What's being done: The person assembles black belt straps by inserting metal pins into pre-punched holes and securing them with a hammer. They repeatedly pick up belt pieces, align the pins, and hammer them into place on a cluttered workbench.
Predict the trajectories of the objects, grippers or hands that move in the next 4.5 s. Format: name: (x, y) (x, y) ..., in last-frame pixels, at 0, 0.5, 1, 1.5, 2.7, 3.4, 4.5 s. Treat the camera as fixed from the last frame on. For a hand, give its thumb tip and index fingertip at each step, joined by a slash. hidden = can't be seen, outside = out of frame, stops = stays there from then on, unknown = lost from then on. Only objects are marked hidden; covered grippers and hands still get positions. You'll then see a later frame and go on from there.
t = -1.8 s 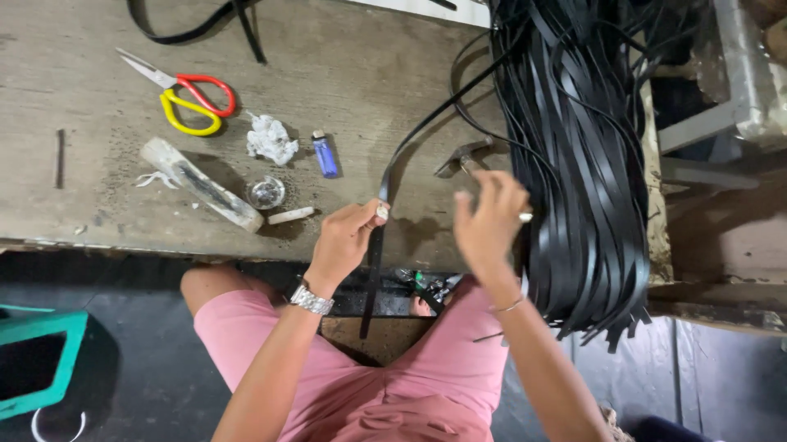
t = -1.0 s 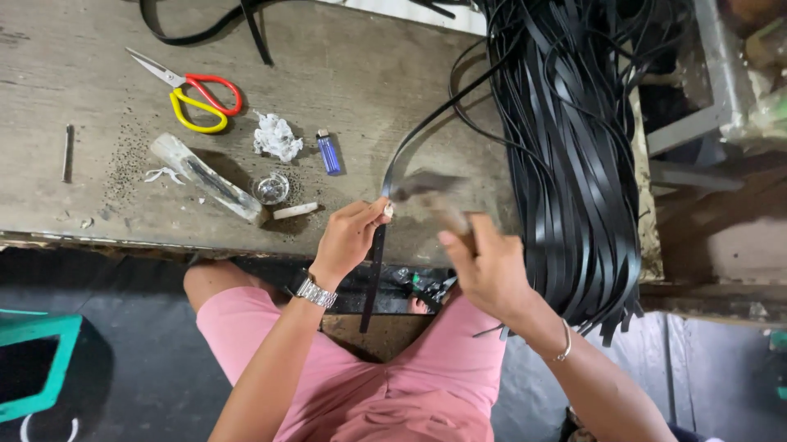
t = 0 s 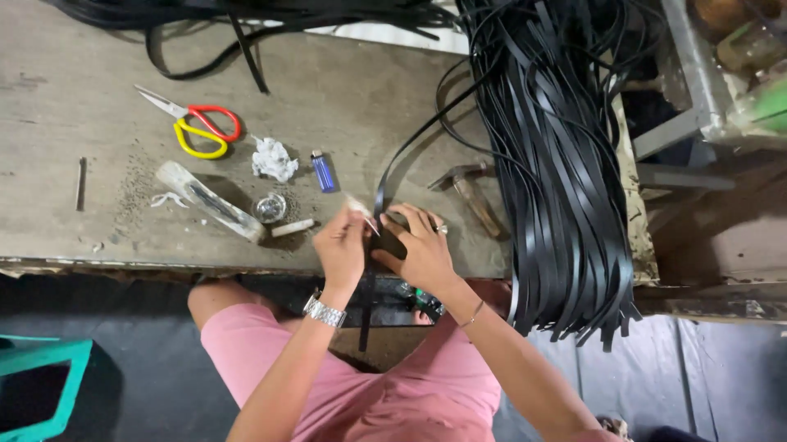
metal hole punch with white wrapping: (360, 211) (367, 301) (333, 288) (342, 298) (342, 281) stops
black belt strap: (396, 155) (398, 164) (378, 171) stops
thin metal pin: hidden hidden hidden (435, 223) (371, 300) stops
left hand: (355, 212)/(367, 222) (372, 303)/(371, 301) (335, 289)/(341, 284) (341, 301)/(350, 295) (327, 279)/(342, 275) (332, 282)/(346, 279) (343, 285)/(344, 295)
right hand: (372, 255)/(382, 220) (374, 255)/(385, 219) (373, 337)/(384, 338) (439, 226)/(439, 222) (381, 307)/(377, 304) (384, 308)/(379, 305) (387, 307)/(390, 297)

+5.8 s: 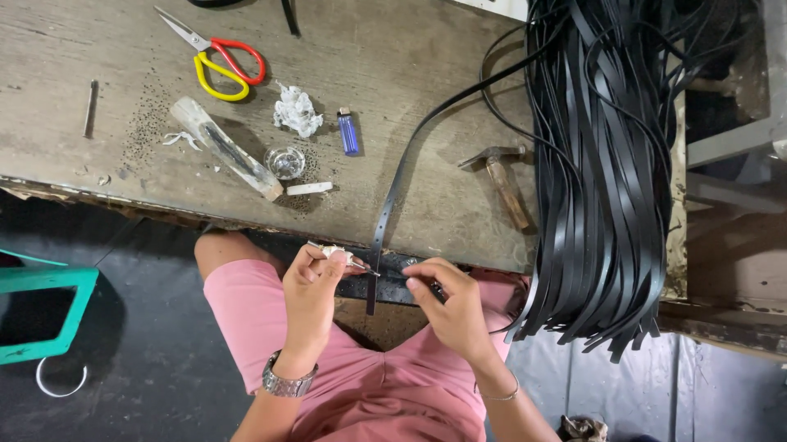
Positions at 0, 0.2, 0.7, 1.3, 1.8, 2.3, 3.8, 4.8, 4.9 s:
metal hole punch with white wrapping: (337, 254) (342, 257) (348, 261) (302, 248) (276, 231) (355, 200) (360, 286) (361, 270) (346, 275)
black belt strap: (409, 142) (409, 142) (409, 142) (409, 142) (404, 134) (413, 126) (463, 159) (398, 123) (397, 122)
thin metal pin: (392, 276) (385, 272) (381, 267) (474, 212) hidden hidden hidden hidden hidden
left hand: (339, 253)/(334, 262) (350, 259)/(340, 271) (357, 266)/(349, 259) (302, 247)/(294, 256) (280, 237)/(275, 251) (353, 211)/(356, 201) (386, 276)/(385, 275) (381, 266)/(370, 281) (371, 270)/(359, 280)
right hand: (410, 277)/(403, 272) (401, 283)/(392, 278) (389, 281)/(384, 279) (471, 212)/(473, 201) (374, 264)/(374, 260) (373, 266)/(364, 264) (463, 172)/(474, 167) (384, 237)/(396, 181) (386, 235)/(396, 180)

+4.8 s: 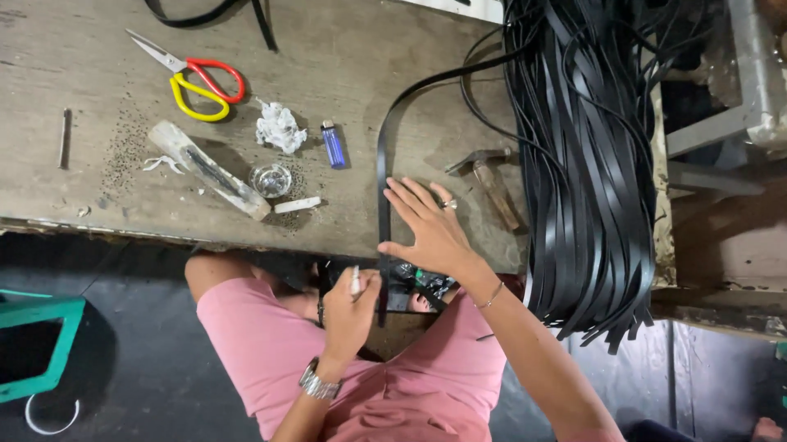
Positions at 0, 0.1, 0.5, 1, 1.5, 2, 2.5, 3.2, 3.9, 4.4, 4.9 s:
metal hole punch with white wrapping: (355, 282) (341, 289) (339, 250) (343, 195) (349, 194) (352, 226) (363, 252) (340, 217) (362, 186) (363, 186) (369, 194)
left hand: (376, 277)/(366, 293) (365, 283)/(355, 293) (340, 244)/(355, 225) (365, 192)/(361, 181) (363, 196)/(363, 190) (360, 231)/(376, 206) (368, 256)/(388, 245) (353, 219)/(348, 203) (369, 195)/(368, 182) (372, 194)/(369, 181) (375, 202)/(370, 191)
right hand: (376, 248)/(385, 190) (378, 246)/(384, 190) (374, 255)/(379, 194) (369, 247)/(380, 188) (370, 244)/(379, 185) (389, 252)/(386, 251) (384, 280)/(385, 307) (372, 242)/(372, 199) (370, 241)/(372, 195) stops

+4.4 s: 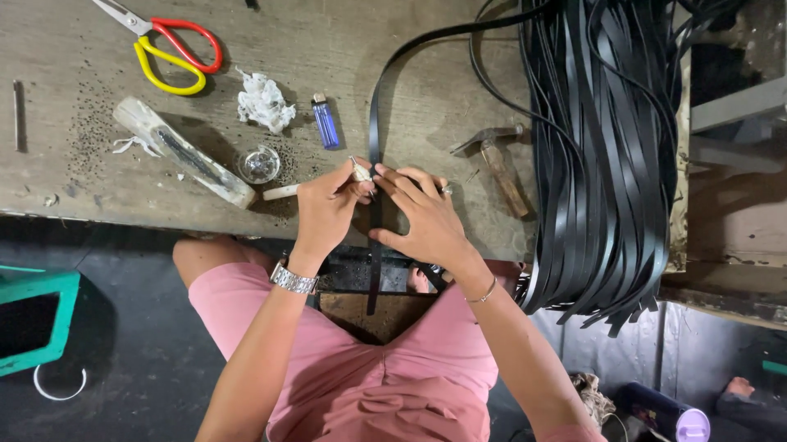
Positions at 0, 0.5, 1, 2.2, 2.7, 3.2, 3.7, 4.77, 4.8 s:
wooden-handled hammer: (499, 166) (499, 166) (500, 163) (434, 209) (435, 203) (511, 151) (518, 156) stops
metal hole punch with white wrapping: (362, 173) (368, 182) (377, 191) (379, 197) (379, 201) (380, 198) (347, 173) (369, 183) (368, 183)
left hand: (371, 183)/(368, 168) (374, 191)/(369, 178) (387, 193)/(386, 187) (373, 201)/(388, 189) (378, 205)/(386, 193) (384, 205)/(388, 189) (356, 175)/(352, 159) (374, 190)/(376, 174) (374, 191)/(377, 174)
right hand: (369, 236)/(373, 179) (368, 238)/(374, 180) (488, 172)/(511, 159) (424, 224)/(435, 207) (423, 222)/(436, 200) (493, 167)/(504, 145) (371, 235)/(377, 196) (398, 207)/(409, 176) (410, 195)/(421, 169)

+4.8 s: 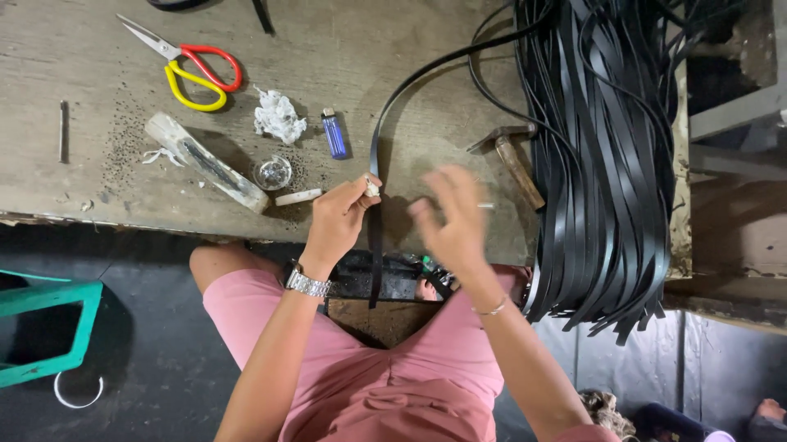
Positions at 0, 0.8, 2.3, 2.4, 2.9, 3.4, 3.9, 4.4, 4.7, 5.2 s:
wooden-handled hammer: (513, 160) (414, 198) (515, 157) (515, 157) (515, 157) (515, 157) (515, 154) (504, 160) (415, 206) (446, 189)
metal hole punch with white wrapping: (371, 188) (378, 199) (344, 174) (353, 177) (366, 182) (370, 185) (377, 194) stops
left hand: (377, 195)/(379, 179) (374, 203)/(386, 190) (353, 177)/(349, 161) (362, 182)/(359, 166) (371, 187)/(374, 174) (376, 194)/(379, 180) (379, 199)/(385, 186) (378, 204)/(385, 191) (375, 205)/(386, 201) (377, 205)/(381, 203)
right hand: (412, 199)/(421, 174) (415, 224)/(421, 194) (370, 232)/(377, 190) (371, 237)/(379, 191) (372, 242)/(379, 196) (371, 242)/(379, 195) (524, 163)/(537, 148) (494, 174)/(520, 158) (420, 231)/(433, 205) (452, 213)/(455, 199)

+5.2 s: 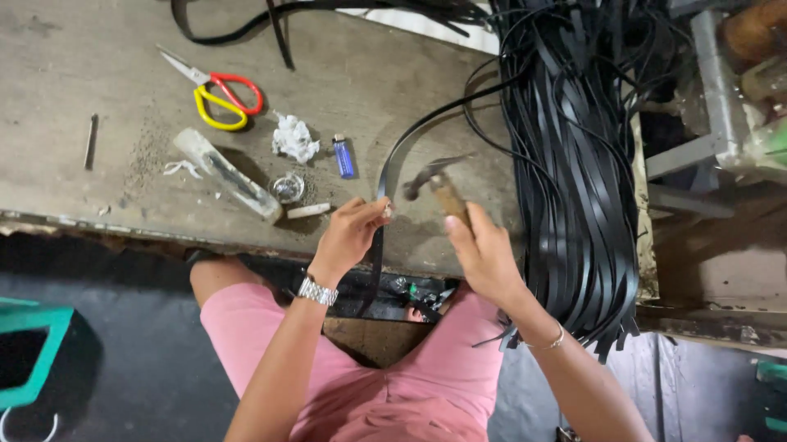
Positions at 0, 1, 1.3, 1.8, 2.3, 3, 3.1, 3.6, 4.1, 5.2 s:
wooden-handled hammer: (449, 200) (499, 188) (499, 188) (499, 188) (499, 188) (499, 188) (499, 188) (499, 188) (499, 188) (443, 198)
metal hole punch with white wrapping: (386, 211) (374, 197) (370, 196) (368, 195) (374, 194) (375, 195) (375, 196) (375, 197) (381, 201) (388, 209)
black belt strap: (396, 147) (400, 140) (396, 144) (406, 154) (408, 152) (407, 154) (407, 154) stops
left hand: (384, 217)/(387, 214) (378, 202)/(380, 192) (374, 201)/(375, 193) (375, 202)/(374, 192) (381, 201)/(382, 190) (382, 204)/(381, 190) (383, 204)/(383, 190) (385, 206)/(381, 194) (386, 208)/(388, 198) (390, 216)/(391, 200)
right hand: (453, 223)/(454, 213) (378, 234)/(388, 196) (381, 234)/(384, 195) (379, 245)/(382, 209) (381, 246)/(384, 211) (380, 248)/(388, 220) (380, 248)/(387, 218) (379, 247)/(387, 210) (378, 247)/(388, 209) (438, 221)/(450, 200)

